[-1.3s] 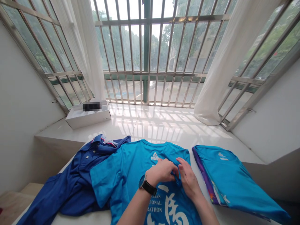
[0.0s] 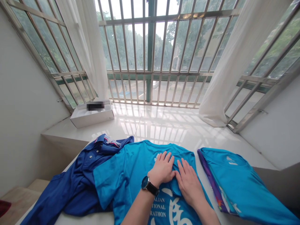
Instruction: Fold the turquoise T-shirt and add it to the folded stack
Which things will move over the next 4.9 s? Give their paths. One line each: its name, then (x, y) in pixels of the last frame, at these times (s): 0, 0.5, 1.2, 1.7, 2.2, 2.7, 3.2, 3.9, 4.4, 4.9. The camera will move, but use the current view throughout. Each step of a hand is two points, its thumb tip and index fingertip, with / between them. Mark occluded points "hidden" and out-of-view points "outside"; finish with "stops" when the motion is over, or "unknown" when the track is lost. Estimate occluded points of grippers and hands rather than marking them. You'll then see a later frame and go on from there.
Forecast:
left hand: (177, 172)/(175, 157) (172, 163)/(165, 145) (151, 204)/(148, 178) (152, 204)/(151, 177) unknown
right hand: (175, 172)/(176, 161) (172, 169)/(181, 159) (176, 173)/(186, 163) (178, 164)/(184, 154) (179, 165)/(187, 156) (179, 170)/(187, 159) (178, 169)/(185, 158) (181, 167)/(187, 156) (177, 164)/(183, 154) (160, 156)/(155, 153)

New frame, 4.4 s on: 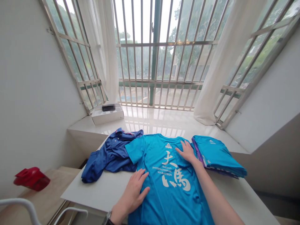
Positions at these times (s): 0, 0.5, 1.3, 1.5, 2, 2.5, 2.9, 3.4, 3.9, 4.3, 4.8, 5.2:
left hand: (148, 185)/(149, 172) (132, 157)/(129, 152) (142, 151)/(137, 147) (138, 149)/(133, 145) (160, 159)/(161, 148) (145, 153)/(152, 148) (147, 152)/(154, 150) (148, 150)/(152, 151) (155, 141)/(155, 138) (155, 157)/(155, 152) (154, 160)/(156, 159) (156, 160)/(159, 160)
right hand: (176, 147)/(181, 141) (165, 138)/(161, 137) (166, 137)/(162, 137) (166, 137)/(162, 137) (160, 141)/(156, 141) (154, 154)/(153, 143) (154, 154)/(153, 145) (154, 153)/(153, 145) (153, 150)/(155, 148) (157, 144)/(159, 147) (158, 145)/(158, 139) (161, 142)/(159, 140)

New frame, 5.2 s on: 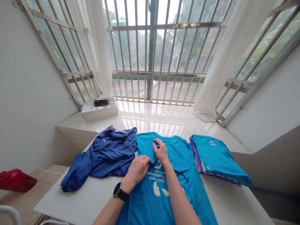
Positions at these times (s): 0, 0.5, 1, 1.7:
left hand: (147, 164)/(151, 163) (147, 163)/(151, 164) (147, 165)/(151, 158) (137, 137)/(141, 135)
right hand: (154, 143)/(152, 140) (154, 144)/(152, 143) (160, 140)/(158, 141) (161, 141)/(159, 141)

